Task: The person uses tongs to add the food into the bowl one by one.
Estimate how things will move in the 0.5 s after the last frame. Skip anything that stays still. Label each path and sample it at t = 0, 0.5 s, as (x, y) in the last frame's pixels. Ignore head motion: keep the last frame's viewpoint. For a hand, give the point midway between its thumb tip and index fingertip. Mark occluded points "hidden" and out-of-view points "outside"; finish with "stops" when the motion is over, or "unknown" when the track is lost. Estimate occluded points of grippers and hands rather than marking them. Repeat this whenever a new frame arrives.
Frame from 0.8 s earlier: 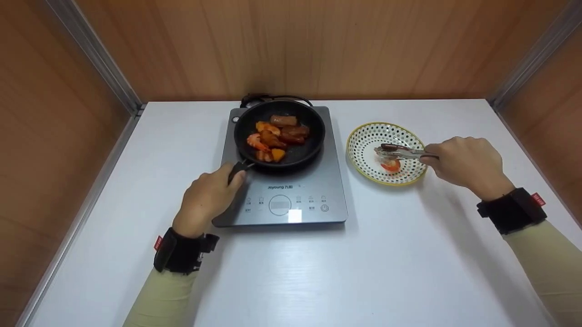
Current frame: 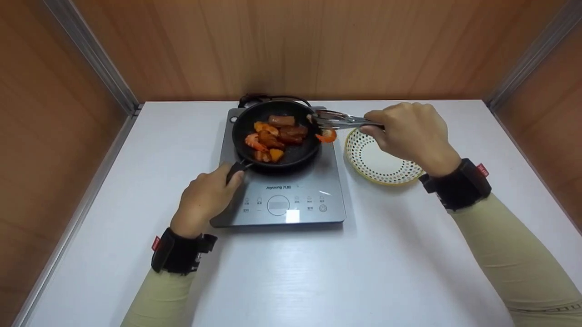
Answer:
metal tongs: (346, 121) (309, 135)
orange and white shrimp: (325, 134) (298, 150)
right hand: (362, 128) (327, 139)

